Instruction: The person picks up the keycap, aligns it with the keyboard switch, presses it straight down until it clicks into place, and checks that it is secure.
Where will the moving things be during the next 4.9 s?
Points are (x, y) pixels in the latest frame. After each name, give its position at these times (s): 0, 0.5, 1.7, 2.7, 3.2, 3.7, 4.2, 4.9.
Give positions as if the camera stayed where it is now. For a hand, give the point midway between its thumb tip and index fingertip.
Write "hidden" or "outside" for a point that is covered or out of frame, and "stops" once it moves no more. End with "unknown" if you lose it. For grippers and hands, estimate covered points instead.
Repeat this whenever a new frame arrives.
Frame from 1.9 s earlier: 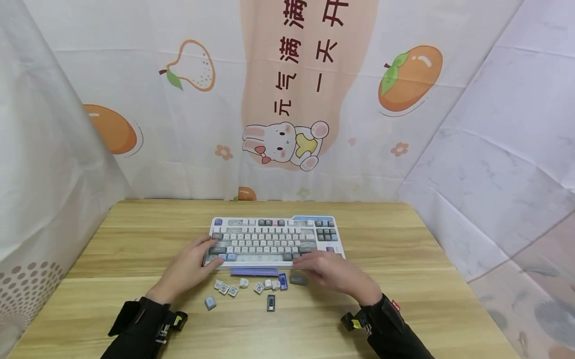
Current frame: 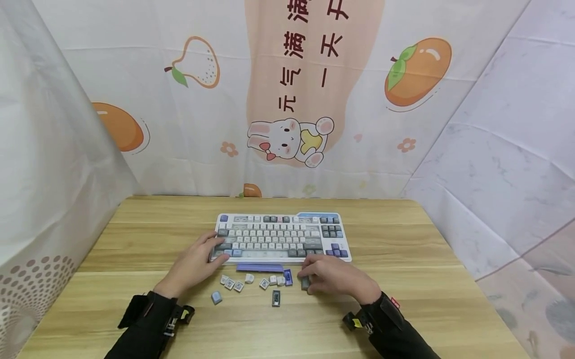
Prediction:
wide gray keycap: (305, 283) (304, 286) (314, 249) (313, 240) (312, 240) (312, 240) (313, 243) (314, 245)
right hand: (308, 289) (309, 290) (317, 255) (318, 242) (318, 241) (318, 242) (312, 250) (312, 251)

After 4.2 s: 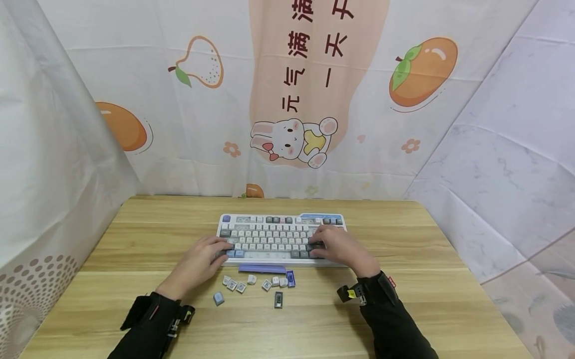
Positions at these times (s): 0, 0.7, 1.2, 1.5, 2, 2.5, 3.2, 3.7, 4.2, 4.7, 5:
right hand: (315, 251) (315, 252) (314, 255) (310, 253) (313, 243) (321, 244) (320, 242) (320, 242) (322, 243) stops

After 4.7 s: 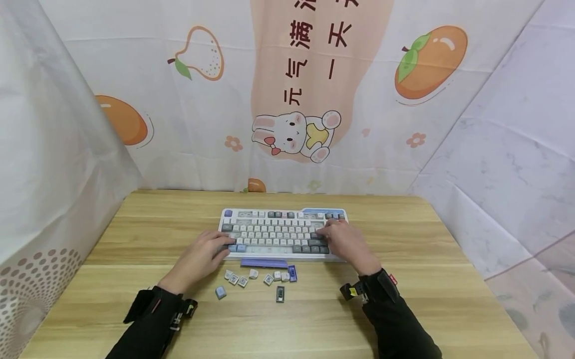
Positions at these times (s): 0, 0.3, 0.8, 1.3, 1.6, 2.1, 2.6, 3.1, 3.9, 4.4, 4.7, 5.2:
right hand: (328, 238) (326, 240) (321, 243) (324, 238) (324, 239) (326, 239) (325, 242) (323, 244) (305, 256) (295, 276) (293, 281) (294, 285)

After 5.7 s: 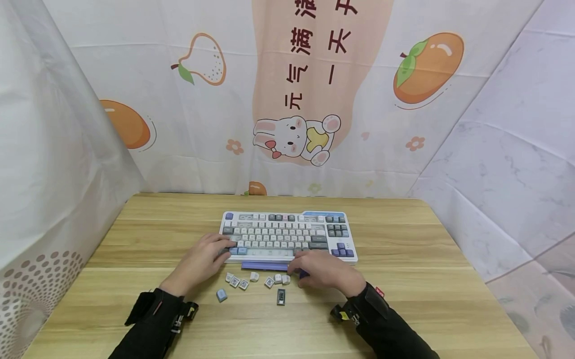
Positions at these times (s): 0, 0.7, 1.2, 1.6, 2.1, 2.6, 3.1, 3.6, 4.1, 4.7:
right hand: (298, 284) (306, 284) (307, 275) (306, 275) (308, 272) (309, 273) (301, 269) (304, 270) (304, 282) (303, 286)

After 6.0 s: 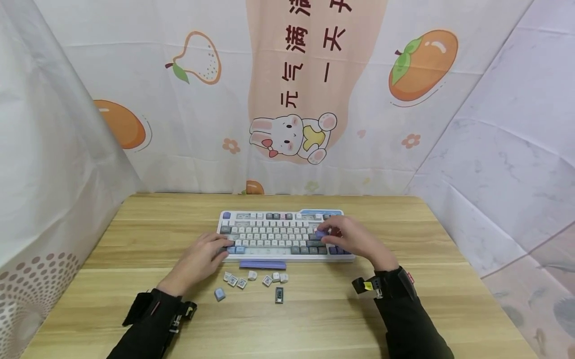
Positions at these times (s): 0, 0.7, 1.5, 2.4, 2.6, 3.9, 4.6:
wide purple keycap: (321, 234) (319, 219) (319, 223) stops
right hand: (324, 238) (323, 224) stops

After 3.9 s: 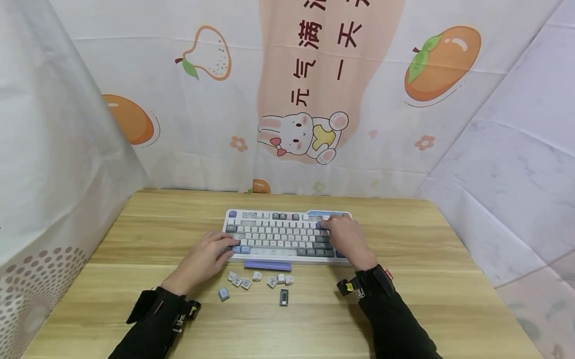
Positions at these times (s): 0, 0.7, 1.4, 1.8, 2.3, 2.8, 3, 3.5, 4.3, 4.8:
left hand: (239, 250) (239, 250) (239, 249) (240, 249) (239, 249) (239, 249) (239, 249) (246, 255) (253, 274) (254, 272)
right hand: (331, 228) (329, 229) (332, 231) (330, 232) (327, 232) (326, 233) (324, 233) (318, 236) (290, 272) (291, 274)

